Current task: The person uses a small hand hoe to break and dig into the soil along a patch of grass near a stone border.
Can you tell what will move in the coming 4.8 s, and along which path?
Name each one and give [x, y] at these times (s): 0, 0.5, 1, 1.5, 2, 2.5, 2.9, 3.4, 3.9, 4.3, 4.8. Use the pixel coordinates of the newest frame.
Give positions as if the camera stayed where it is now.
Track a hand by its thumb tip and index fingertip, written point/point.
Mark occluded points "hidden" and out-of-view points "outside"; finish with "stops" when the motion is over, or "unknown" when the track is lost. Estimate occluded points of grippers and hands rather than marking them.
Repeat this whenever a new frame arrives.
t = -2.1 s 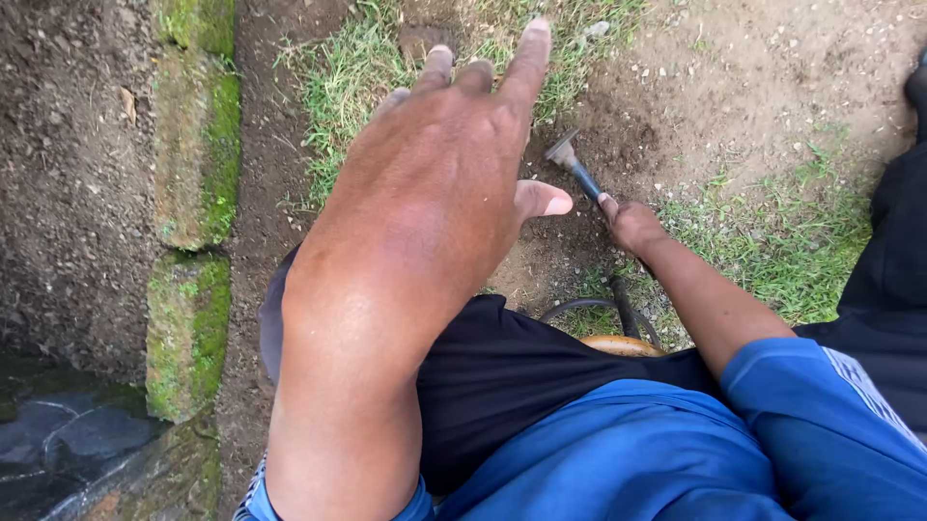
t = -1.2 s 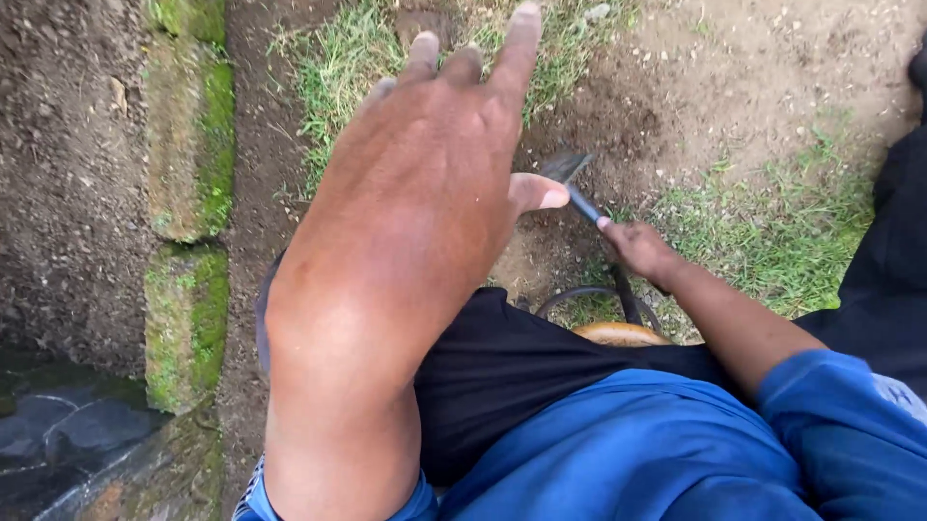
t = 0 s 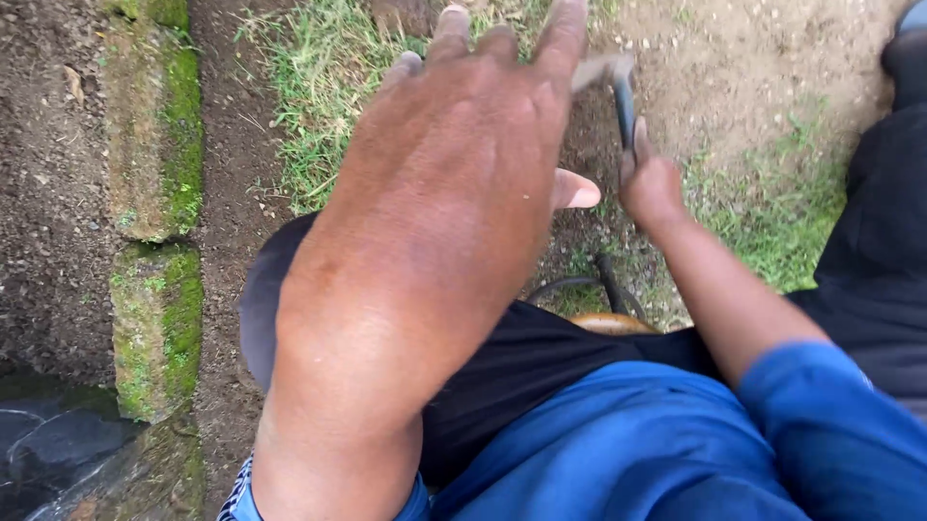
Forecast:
small hand hoe with dark metal handle: [624, 109] [628, 146] [649, 168] [660, 164] [660, 164] [665, 176] [652, 162] [579, 149] [534, 149] [531, 140] [566, 129]
left hand: [576, 192]/outside [581, 184]/outside [561, 197]/outside [566, 192]/outside [566, 174]/outside [538, 180]/outside [549, 173]/outside [556, 162]/outside [542, 187]/outside [531, 196]/outside [543, 188]/outside
right hand: [628, 160]/[645, 126] [639, 192]/[643, 178] [680, 220]/[683, 182] [575, 177]/[586, 150] [601, 146]/[591, 150] [653, 205]/[697, 172] [669, 189]/[681, 170] [638, 194]/[611, 155] [538, 194]/[538, 158] [551, 143]/[569, 163] [576, 140]/[576, 149]

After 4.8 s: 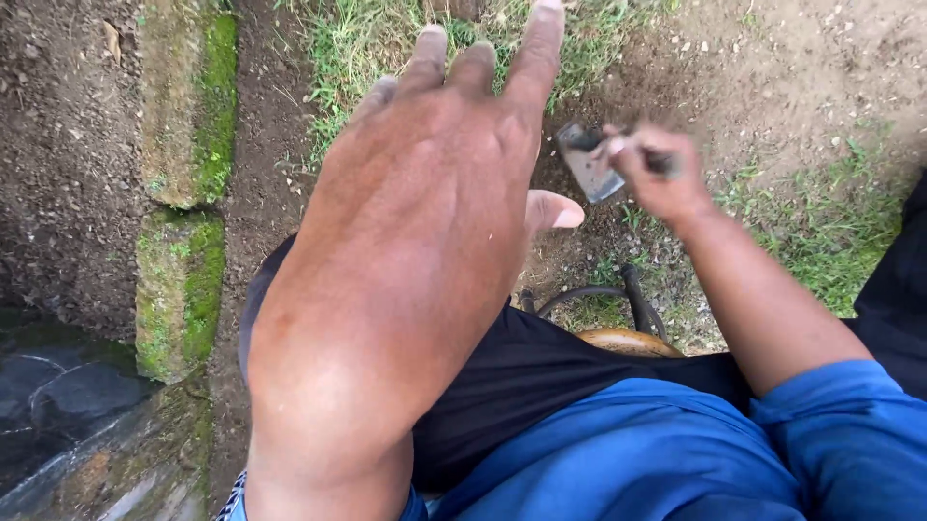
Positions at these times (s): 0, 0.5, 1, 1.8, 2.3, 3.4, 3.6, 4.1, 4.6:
small hand hoe with dark metal handle: [597, 146] [583, 168] [586, 162] [573, 198] [565, 162] [641, 227] [641, 227] [643, 194] [562, 62]
left hand: [570, 211]/[526, 6] [581, 207]/[555, 14] [569, 214]/[529, 32] [558, 226]/[533, 52] [586, 223]/[559, 46] [461, 162]/outside [478, 160]/outside [484, 183]/outside [475, 214]/[415, 11]
right hand: [605, 155]/[604, 164] [602, 158]/[592, 155] [599, 166]/[590, 166] [587, 195]/[580, 202] [582, 163]/[574, 164] [564, 254]/[556, 233] [564, 252]/[558, 231] [567, 200]/[573, 194] [545, 127]/[544, 94]

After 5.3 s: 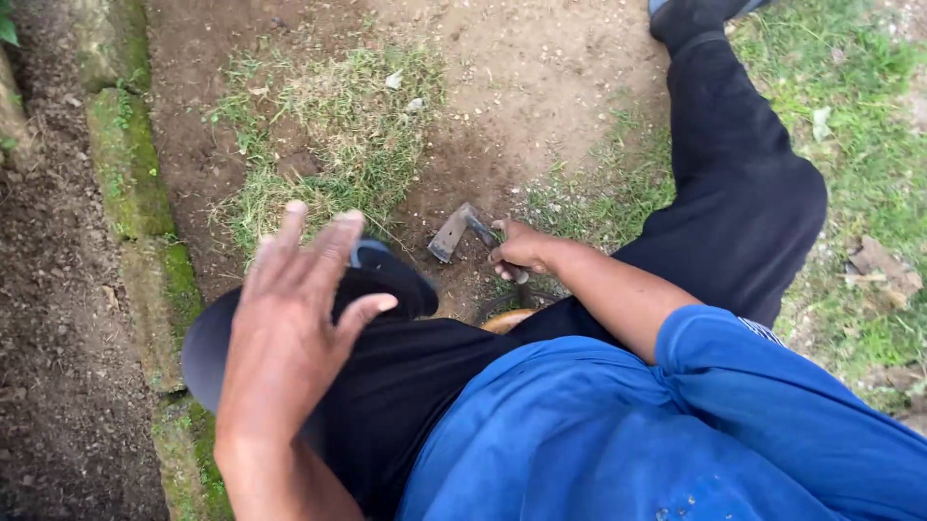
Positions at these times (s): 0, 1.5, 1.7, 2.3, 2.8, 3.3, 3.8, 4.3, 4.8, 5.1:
small hand hoe with dark metal handle: [481, 230] [648, 122] [641, 167] [556, 197] [569, 197] [544, 202] [539, 205] [552, 164] [565, 159] [603, 180]
left hand: [390, 302]/[352, 218] [440, 208]/[383, 123] [436, 208]/[377, 121] [439, 212]/[379, 117] [442, 216]/[389, 118] [442, 212]/[385, 112] [441, 214]/[383, 110] [443, 214]/[386, 111] [439, 215]/[381, 112] [436, 218]/[373, 114]
right hand: [492, 258]/[493, 228] [661, 176]/[667, 142] [649, 201]/[658, 166] [581, 231]/[576, 202] [582, 228]/[583, 194] [564, 238]/[559, 202] [559, 246]/[557, 210] [569, 227]/[570, 190] [589, 216]/[589, 181] [631, 216]/[630, 189]

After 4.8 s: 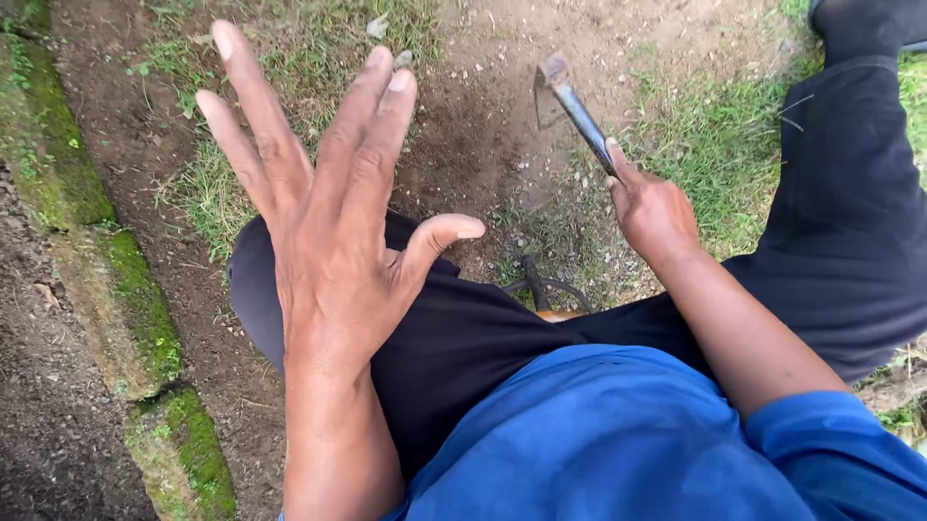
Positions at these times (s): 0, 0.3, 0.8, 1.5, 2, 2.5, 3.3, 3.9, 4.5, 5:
small hand hoe with dark metal handle: [581, 117] [621, 141] [625, 156] [682, 37] [721, 25] [694, 6] [675, 61] [688, 91] [695, 82] [704, 92]
left hand: [493, 228]/[404, 78] [487, 231]/[394, 82] [491, 240]/[398, 85] [467, 220]/[376, 82] [455, 224]/[358, 87] [449, 220]/[340, 72] [471, 210]/[377, 76] [492, 219]/[390, 75] [497, 213]/[396, 69] [493, 207]/[396, 67]
right hand: [610, 186]/[610, 144] [656, 185]/[654, 153] [661, 198]/[660, 165] [694, 108]/[708, 71] [731, 100]/[748, 60] [709, 80]/[720, 41] [687, 118]/[693, 84] [703, 145]/[709, 112] [714, 137]/[728, 101] [724, 142]/[733, 108]

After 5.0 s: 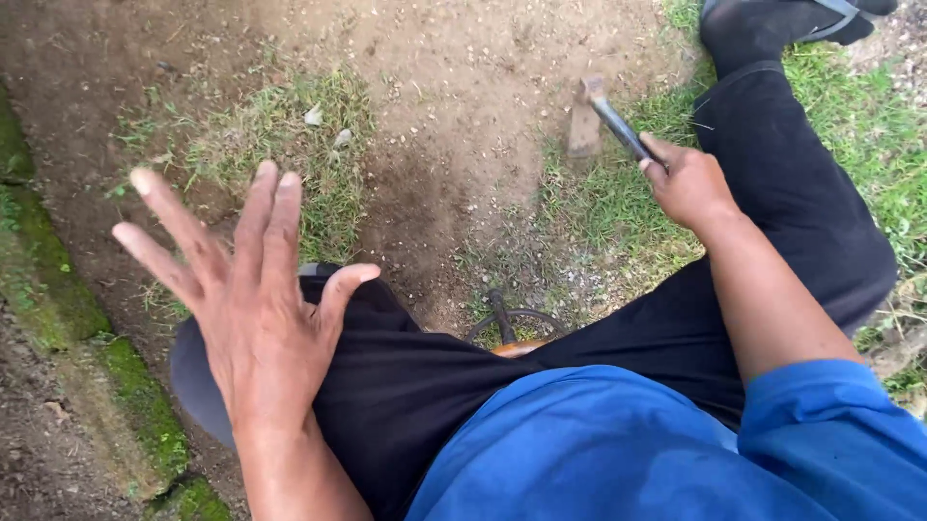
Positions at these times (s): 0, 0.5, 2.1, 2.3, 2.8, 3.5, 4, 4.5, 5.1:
small hand hoe with dark metal handle: [616, 123] [651, 96] hidden [787, 63] [584, 134] [539, 121] [536, 126] [574, 88] [558, 139]
left hand: [384, 265]/[287, 170] [381, 263]/[282, 169] [380, 151]/[303, 42] [423, 156]/[371, 18] [455, 161]/[401, 84] [489, 114]/[422, 33] [499, 86]/[435, 3] [479, 115]/[409, 22] [489, 114]/[420, 28]
right hand: [643, 163]/[644, 132] [676, 141]/[679, 111] [680, 194]/[690, 174] [669, 183]/[674, 165] [638, 146]/[638, 126] [600, 132]/[604, 119] [567, 137]/[567, 123] [599, 98]/[602, 86] [602, 140]/[600, 126]

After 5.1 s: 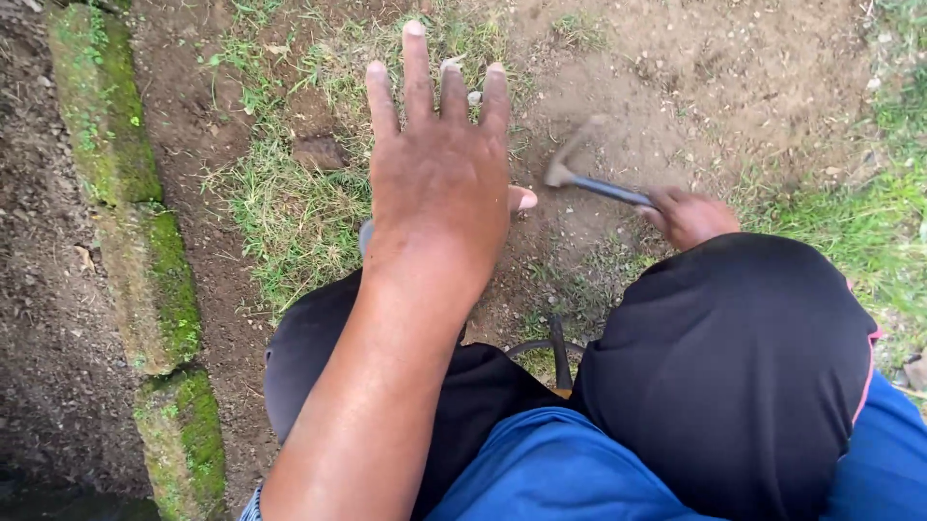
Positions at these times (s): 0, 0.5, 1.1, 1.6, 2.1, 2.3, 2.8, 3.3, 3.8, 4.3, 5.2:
small hand hoe with dark metal handle: [600, 188] outside [493, 58] [475, 20] [649, 16] [524, 93] [727, 63] [634, 142] [539, 167] [486, 139] [305, 40]
left hand: [530, 197]/[491, 64] [528, 196]/[512, 79] [504, 182]/[486, 121] [486, 170]/[461, 120] [458, 173]/[445, 116] [455, 167]/[441, 125] [453, 177]/[436, 121] [473, 184]/[441, 115] [459, 179]/[430, 96] [483, 144]/[444, 95] [501, 272]/[458, 196]
right hand: [644, 212]/[649, 194] [630, 56]/[640, 43] [520, 93]/[531, 89] [504, 78]/[504, 61] [642, 65]/[649, 63] [557, 138]/[557, 124] [699, 125]/[704, 121] [657, 212]/[673, 196] [576, 206]/[583, 191] [624, 191]/[639, 177] [272, 6]/[305, 30]

